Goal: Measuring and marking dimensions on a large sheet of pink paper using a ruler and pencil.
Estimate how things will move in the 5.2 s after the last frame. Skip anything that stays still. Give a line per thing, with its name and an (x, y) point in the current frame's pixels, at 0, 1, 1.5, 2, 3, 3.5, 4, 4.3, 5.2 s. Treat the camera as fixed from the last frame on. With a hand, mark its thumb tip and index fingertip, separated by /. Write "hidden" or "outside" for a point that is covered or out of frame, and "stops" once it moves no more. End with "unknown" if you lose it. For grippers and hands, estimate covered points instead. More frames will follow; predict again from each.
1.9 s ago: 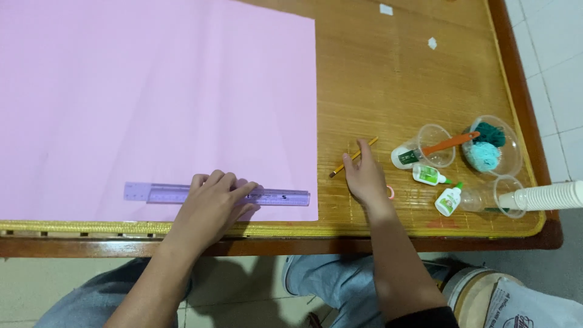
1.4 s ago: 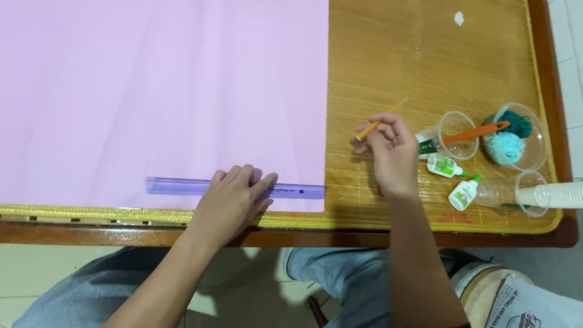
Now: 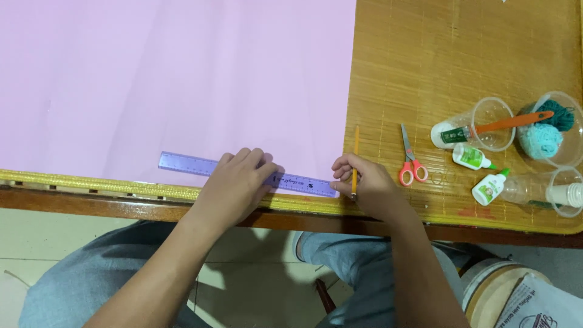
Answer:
left hand: (267, 188)/(274, 171) (275, 192)/(282, 181) (275, 193)/(282, 183) stops

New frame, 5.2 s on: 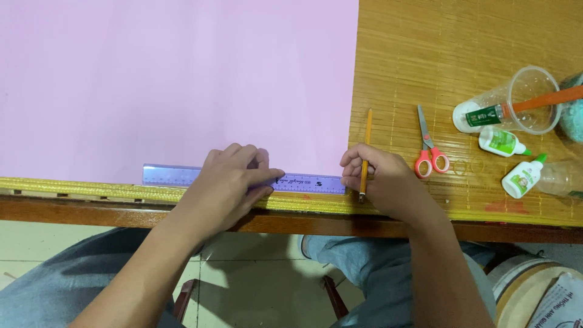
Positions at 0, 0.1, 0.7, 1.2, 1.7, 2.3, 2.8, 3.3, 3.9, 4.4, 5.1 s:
yellow pencil: (366, 156) (366, 156) (366, 155) (365, 155) (365, 156) (375, 143) (360, 170) (350, 155) (342, 151) stops
right hand: (344, 185)/(345, 173) (344, 184)/(344, 174) (342, 186)/(344, 173) (341, 187)/(342, 173) (339, 185)/(342, 173) (355, 152)/(347, 153) (321, 156)/(311, 152) (303, 168)/(298, 178) (296, 163)/(294, 178) stops

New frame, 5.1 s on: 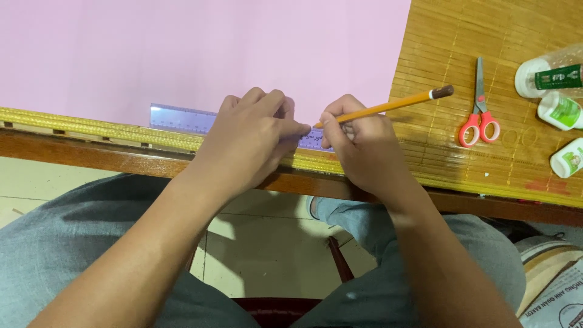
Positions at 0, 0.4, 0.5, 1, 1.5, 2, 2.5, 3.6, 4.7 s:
purple plastic ruler: (261, 131) (265, 132) (264, 131) (265, 133) (263, 132) (243, 105) (303, 40) (324, 51) (321, 44)
yellow pencil: (383, 108) (376, 105) (377, 105) (456, 96) (515, 94) (515, 96) (462, 130) (389, 154) (426, 104)
left hand: (293, 139)/(305, 134) (291, 139)/(303, 134) (291, 137)/(304, 134) (289, 144)/(296, 143) (289, 148)/(300, 139) (268, 109)/(273, 78) (315, 43)/(308, 8) (311, 143)/(318, 87) (310, 151)/(319, 88)
right hand: (326, 119)/(323, 132) (322, 121)/(321, 132) (322, 121)/(320, 133) (370, 88)/(356, 96) (421, 69)/(405, 77) (426, 72)/(412, 79) (398, 95)/(387, 79) (374, 145)/(376, 120) (366, 103)/(357, 104)

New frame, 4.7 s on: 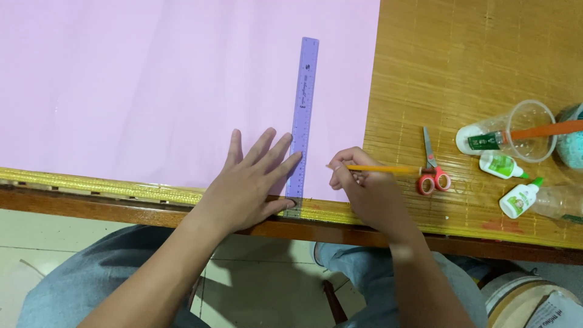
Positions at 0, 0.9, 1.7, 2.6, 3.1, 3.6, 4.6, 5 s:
purple plastic ruler: (302, 126) (303, 124) (302, 113) (303, 104) stops
yellow pencil: (381, 169) (363, 183) (365, 185) (360, 189) (363, 185) (367, 183) (361, 173) (354, 171)
left hand: (297, 205)/(302, 156) (297, 203)/(304, 154) (295, 191)/(303, 154) (300, 190)/(304, 150) stops
right hand: (337, 168)/(330, 168) (330, 167)/(319, 157) (331, 166)/(323, 161) (322, 169)/(313, 165) (329, 168)/(317, 167) (334, 163)/(321, 162) (319, 178)/(310, 180) (315, 175)/(310, 185)

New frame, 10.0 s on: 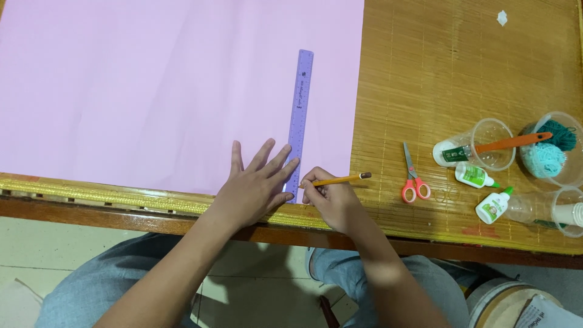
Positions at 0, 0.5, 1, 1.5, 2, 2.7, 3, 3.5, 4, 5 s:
purple plastic ruler: (298, 126) (296, 122) (293, 150) stops

